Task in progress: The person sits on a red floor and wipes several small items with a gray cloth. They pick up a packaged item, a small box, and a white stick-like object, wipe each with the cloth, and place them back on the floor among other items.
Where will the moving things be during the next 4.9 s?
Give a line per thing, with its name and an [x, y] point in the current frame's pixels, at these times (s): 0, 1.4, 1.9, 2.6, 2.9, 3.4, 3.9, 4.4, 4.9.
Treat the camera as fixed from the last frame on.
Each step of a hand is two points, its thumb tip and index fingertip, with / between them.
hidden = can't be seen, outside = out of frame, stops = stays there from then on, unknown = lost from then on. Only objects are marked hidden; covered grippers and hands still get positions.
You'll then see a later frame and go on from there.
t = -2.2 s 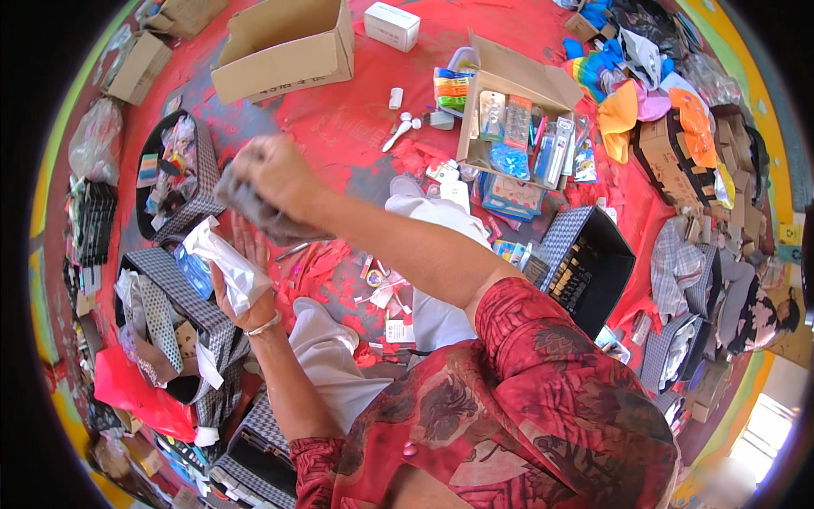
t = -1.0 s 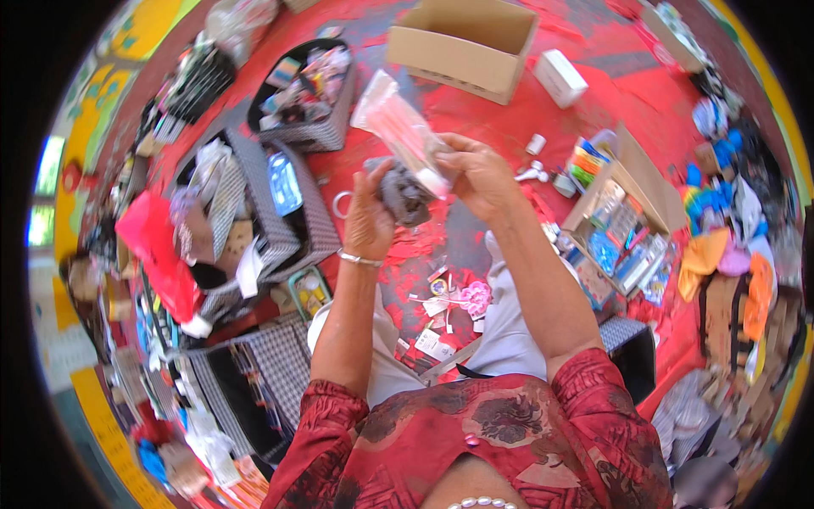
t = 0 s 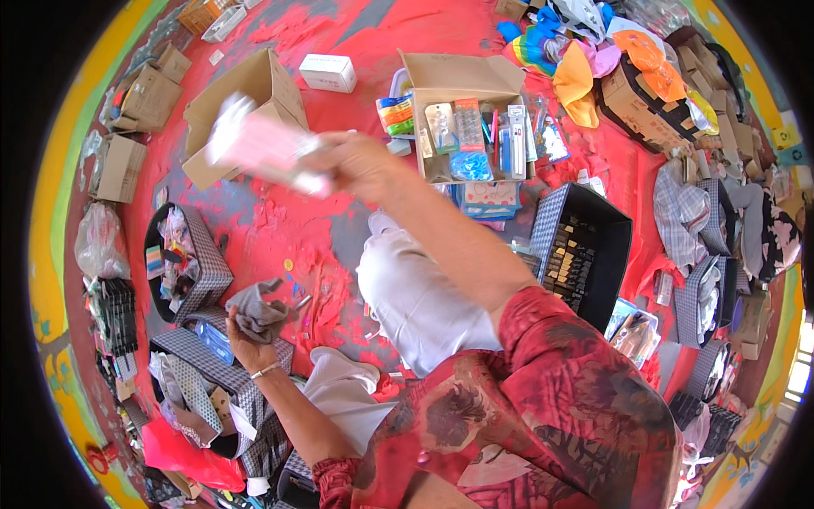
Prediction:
gray cloth: [258, 312] [293, 301] [291, 307] [241, 368] [251, 377] [257, 374] [259, 378] [262, 376] [277, 355]
pink item in clear plastic packet: [265, 148] [519, 132] [501, 132] stops
blue plastic clothespin: hidden hidden hidden [303, 285] [303, 285] [303, 285] [314, 263] [300, 262] [318, 209]
left hand: [226, 322]/[235, 308] [263, 300]/[274, 290] [262, 307]/[273, 296] [233, 380]/[219, 374] [241, 390]/[232, 382] [245, 387]/[240, 378] [246, 393]/[242, 381] [248, 391]/[243, 378] [262, 369]/[257, 352]
right hand: [307, 160]/[301, 150] [524, 149]/[525, 146] [535, 169]/[541, 169] [305, 233]/[306, 230] [336, 270]/[337, 270] [310, 300]/[301, 297] [322, 278]/[322, 272] [308, 265]/[312, 260] [325, 214]/[325, 209]

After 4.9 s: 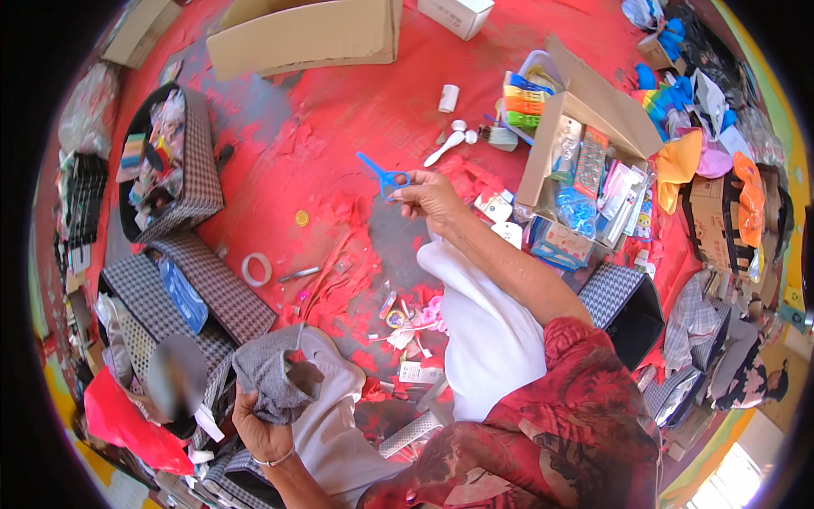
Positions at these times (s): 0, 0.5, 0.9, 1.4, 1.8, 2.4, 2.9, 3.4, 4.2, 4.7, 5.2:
gray cloth: [275, 373] [295, 351] [297, 351] [298, 355] [369, 392] [322, 406] [323, 407] [338, 380] [283, 292] [318, 296] [320, 313]
blue plastic clothespin: [385, 177] [503, 133] [522, 107] [527, 109] hidden hidden hidden hidden hidden hidden hidden
slim silver pen-like stick: [299, 274] [299, 274] [299, 274] [299, 274] [299, 274] [300, 268] [301, 264] [296, 250] [306, 310] [601, 223] hidden
left hand: [253, 395]/[244, 358] [273, 370]/[269, 335] [276, 370]/[272, 335] [278, 371]/[272, 333] [358, 399]/[362, 369] [363, 422]/[357, 395] [367, 422]/[362, 394] [314, 375]/[303, 350] [252, 287]/[267, 267] [281, 294]/[289, 278] [281, 309]/[292, 285]
right hand: [396, 191]/[397, 182] [498, 149]/[500, 147] [518, 116]/[516, 115] [511, 136]/[508, 133] [395, 168]/[393, 182] [279, 283]/[268, 269] [319, 267]/[319, 269] [325, 269]/[328, 270] [360, 333]/[338, 324] [596, 240]/[597, 233] [598, 235]/[592, 229]

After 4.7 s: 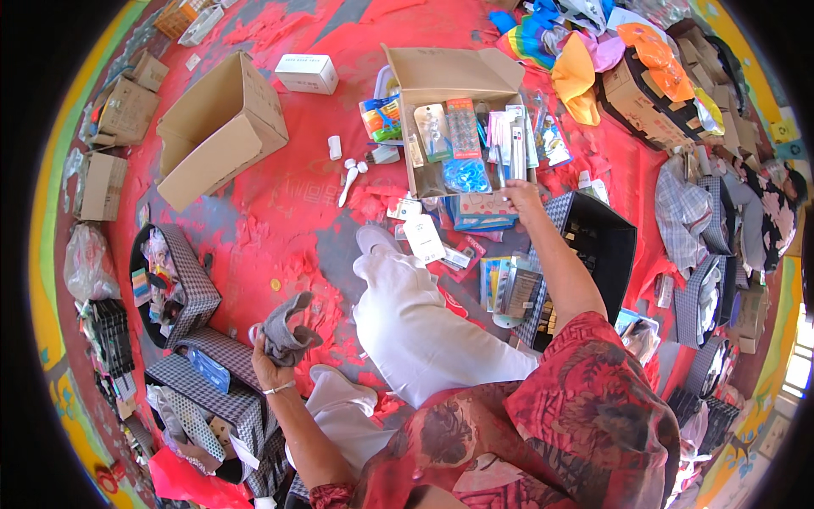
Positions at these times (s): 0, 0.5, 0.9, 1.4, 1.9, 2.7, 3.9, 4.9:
gray cloth: [289, 330] [291, 340] [288, 364] [293, 366] [293, 361] [295, 353] stops
blue carded package with white back: [424, 238] [424, 238] [424, 238] [430, 231] [446, 225] [498, 217] [498, 163] [498, 163]
crinkled blue plastic packet: [464, 174] [464, 174] [464, 174] [464, 174] [464, 174] [464, 174] [462, 175] [497, 123]
left hand: [262, 336]/[265, 324] [262, 344]/[267, 326] [256, 364]/[262, 354] [261, 366]/[266, 355] [260, 361]/[266, 349] [265, 353]/[271, 344] [275, 350]/[279, 341] [273, 353]/[276, 344]
right hand: [500, 190]/[503, 183] [502, 184]/[496, 182] [447, 256]/[456, 243] [440, 235]/[439, 222] [470, 221]/[464, 216] [518, 215]/[517, 213] [470, 179]/[491, 174] [520, 129]/[519, 129]

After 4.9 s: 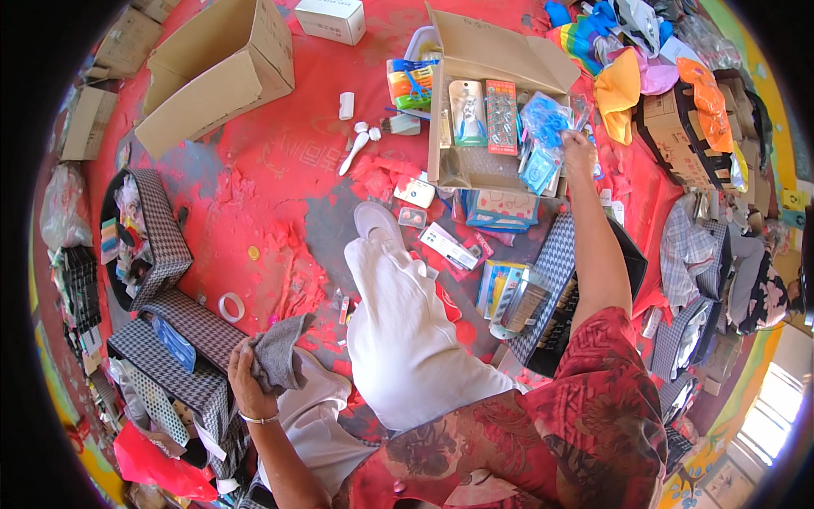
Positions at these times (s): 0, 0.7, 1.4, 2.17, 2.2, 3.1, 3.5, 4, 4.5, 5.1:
crinkled blue plastic packet: [544, 121] [516, 103] stops
slim white box with dark dots: [448, 247] [448, 247] [445, 245] [525, 147] [524, 146] [499, 134] [495, 164] [486, 166] [492, 173] [502, 177]
white and red small box: hidden hidden [457, 232] [540, 137] [539, 136] [488, 174] [488, 174] hidden hidden hidden
right hand: [562, 133]/[560, 133] [496, 175]/[491, 167] [451, 260]/[460, 247] [537, 162]/[537, 149] [536, 160]/[533, 147] [503, 162]/[510, 138] [509, 187]/[504, 152] [497, 179]/[495, 156] [505, 187]/[497, 163] [428, 227]/[428, 220]

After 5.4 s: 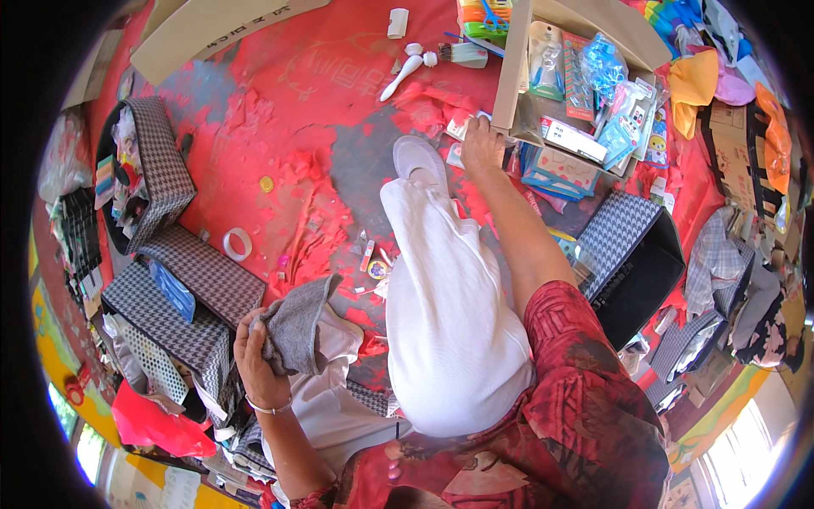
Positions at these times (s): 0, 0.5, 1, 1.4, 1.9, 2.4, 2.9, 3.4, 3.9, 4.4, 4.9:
gray cloth: [298, 327] [301, 329] [301, 329] [300, 327] [234, 272] [196, 310] [187, 345] [180, 382] [154, 350] [268, 400] [283, 430]
cream plastic holder with BMW logo: [463, 126] [452, 133] [433, 137] [503, 202] [158, 333] [182, 372] [191, 381] [237, 377] [221, 366] [186, 389] [180, 435]
left hand: [257, 323]/[262, 310] [260, 326]/[265, 312] [261, 326]/[266, 312] [266, 325]/[256, 293] [170, 390]/[188, 291] [159, 379]/[164, 335] [159, 398]/[169, 346] [173, 358]/[174, 319] [180, 343]/[196, 316] [166, 386]/[156, 353] [162, 433]/[146, 382]
right hand: [468, 139]/[475, 124] [464, 127]/[451, 127] [444, 137]/[437, 131] [501, 205]/[499, 196] [197, 347]/[182, 300] [213, 381]/[175, 342] [206, 348]/[209, 334] [203, 382]/[183, 375] [150, 338]/[123, 325] [223, 393]/[227, 364] [243, 415]/[254, 410]

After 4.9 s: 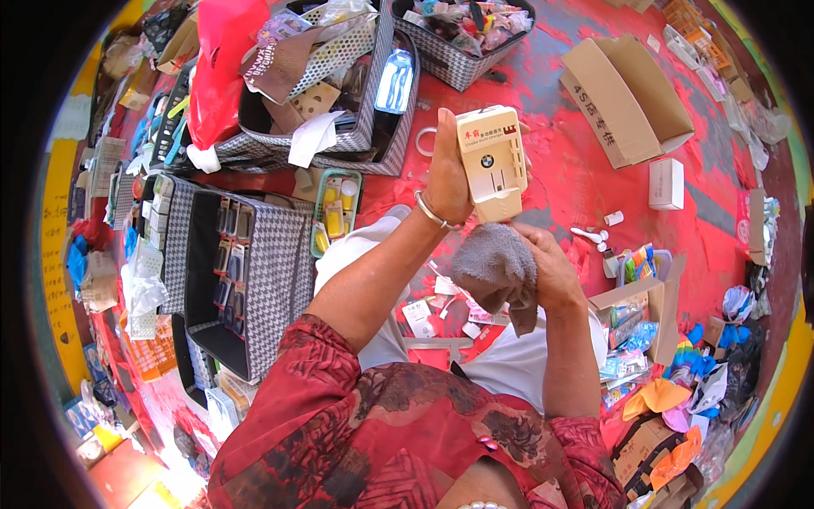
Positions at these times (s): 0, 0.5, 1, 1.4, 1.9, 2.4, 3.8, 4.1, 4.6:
gray cloth: [496, 270] [499, 257] [513, 271] [518, 187] [538, 222] [527, 226] [527, 225] [521, 190] [538, 152]
cream plastic holder with BMW logo: [492, 162] [509, 170] [485, 150] [501, 143] [510, 163] [501, 172] [503, 170] [491, 163] [503, 189]
left hand: [430, 107]/[521, 128] [456, 118]/[533, 150] [434, 122]/[498, 128] [462, 126]/[522, 138] [459, 118]/[528, 134] [471, 124]/[510, 148] [483, 131]/[501, 151] [473, 123]/[511, 139] [493, 142]/[527, 154]
right hand: [507, 233]/[488, 236] [520, 215]/[502, 235] [522, 233]/[508, 248] [521, 201]/[529, 181] [571, 179]/[553, 174] [527, 198]/[530, 188] [534, 192]/[532, 185] [505, 211]/[515, 188] [533, 168]/[540, 157]

